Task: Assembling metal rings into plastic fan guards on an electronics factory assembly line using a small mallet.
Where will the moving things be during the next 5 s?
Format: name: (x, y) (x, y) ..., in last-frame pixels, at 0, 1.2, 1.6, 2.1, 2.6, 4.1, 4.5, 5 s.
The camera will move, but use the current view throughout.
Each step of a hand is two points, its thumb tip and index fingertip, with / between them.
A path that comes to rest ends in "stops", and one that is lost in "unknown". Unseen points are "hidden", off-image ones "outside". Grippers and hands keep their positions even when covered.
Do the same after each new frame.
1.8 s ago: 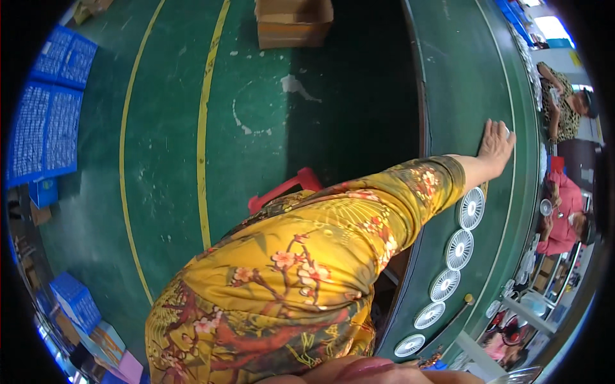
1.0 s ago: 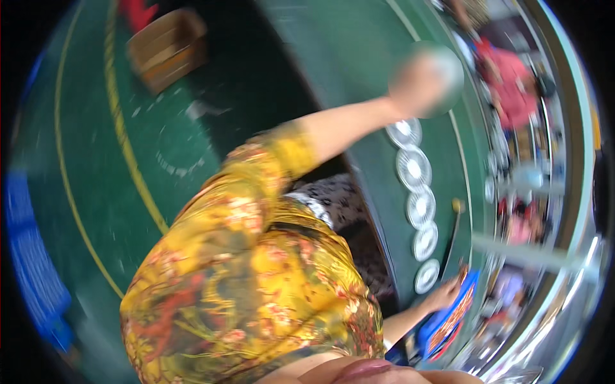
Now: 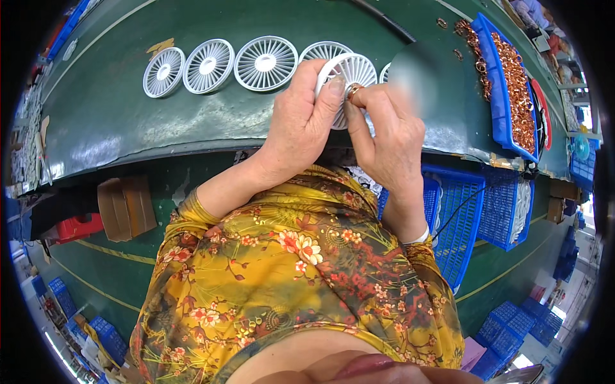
white round fan guard: (346, 89) (328, 131) (119, 66) (136, 86) stops
white round fan guard: (265, 63) (265, 63) (265, 63) (265, 63) (265, 63) (265, 63) (265, 63) (301, 77)
white round fan guard: (325, 58) (325, 58) (325, 58) (325, 58) (325, 58) (347, 77) (348, 74) (353, 49)
white round fan guard: (392, 79) (392, 79) (392, 79) (392, 79) (414, 94) (421, 86) stops
small yellow-headed mallet with black handle: (377, 14) (377, 14) (367, 8) (461, 91) (437, 125) (396, 107) (388, 98) (393, 86)
copper metal ring: (355, 93) (342, 140) hidden hidden hidden hidden hidden hidden
left hand: (339, 80)/(338, 68) (327, 139)/(325, 96) (129, 64)/(119, 58) (342, 89)/(346, 33) (404, 112)/(416, 51) (348, 103)/(352, 26) (296, 97)/(301, 11) (310, 104)/(302, 20)
right hand: (352, 105)/(358, 100) (368, 129)/(355, 100) (392, 28)/(396, 18) (469, 122)/(464, 109) (450, 166)/(454, 145) (425, 146)/(424, 119) (412, 137)/(410, 110) (403, 134)/(399, 105)

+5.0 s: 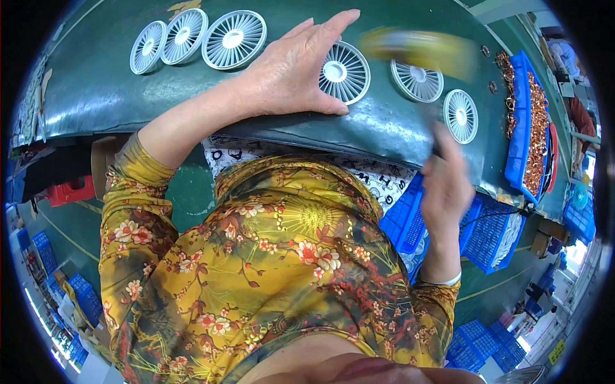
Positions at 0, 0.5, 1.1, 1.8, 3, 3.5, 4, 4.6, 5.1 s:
white round fan guard: (148, 47) (148, 47) (148, 47) (148, 47) (196, 71) (209, 66) (278, 48) outside outside
white round fan guard: (183, 36) (183, 36) (183, 36) (238, 58) outside stops
white round fan guard: (234, 39) (234, 39) (281, 64) (315, 3) outside stops
white round fan guard: (338, 73) (331, 75) (371, 34) (371, 34) (371, 34) (371, 34) (371, 34) outside outside
white round fan guard: (417, 77) (417, 77) (417, 77) (417, 77) (417, 77) (417, 77) (417, 77) outside outside
white round fan guard: (460, 116) (460, 116) (460, 116) (460, 116) (460, 116) (460, 116) (461, 100) outside outside
small yellow-headed mallet with black handle: (430, 106) (377, 97) (339, 72) (329, 44) (273, 26) (276, 79) (394, 104) outside outside
left hand: (339, 103)/(355, 13) (284, 73)/outside (294, 96)/(269, 7) (245, 87)/(224, 13) (232, 93)/(175, 25) (227, 98)/(195, 28) (286, 111)/(307, 31) outside outside
right hand: (428, 156)/(431, 126) (411, 144)/(411, 114) (385, 116)/(382, 87) (383, 91)/(375, 65) (322, 74)/(306, 42) (334, 106)/(336, 69) (409, 131)/(431, 132) outside (390, 16)/(409, 14)

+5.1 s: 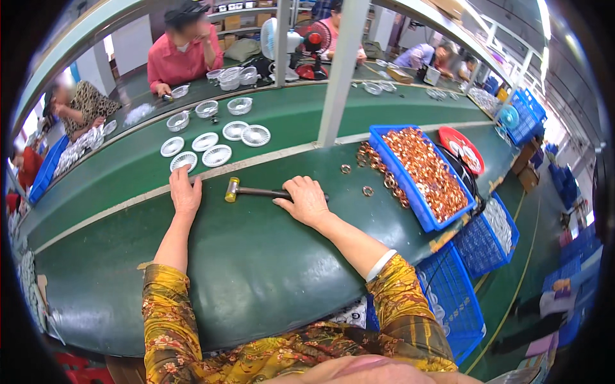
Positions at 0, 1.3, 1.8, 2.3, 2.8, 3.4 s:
white round fan guard: (184, 162) (151, 176) stops
small yellow-headed mallet with black handle: (266, 192) (262, 192) (263, 193) (268, 192) (283, 193) (283, 193)
left hand: (196, 179)/(187, 165) (315, 284)/(323, 277) (323, 289)/(329, 284) (313, 293)/(317, 289) (278, 281)/(283, 277) (277, 285)/(276, 270)
right hand: (278, 203)/(287, 191) (280, 211)/(282, 199) (287, 204)/(287, 196) (290, 202)/(291, 201) (277, 258)/(275, 247) (261, 253)/(267, 254)

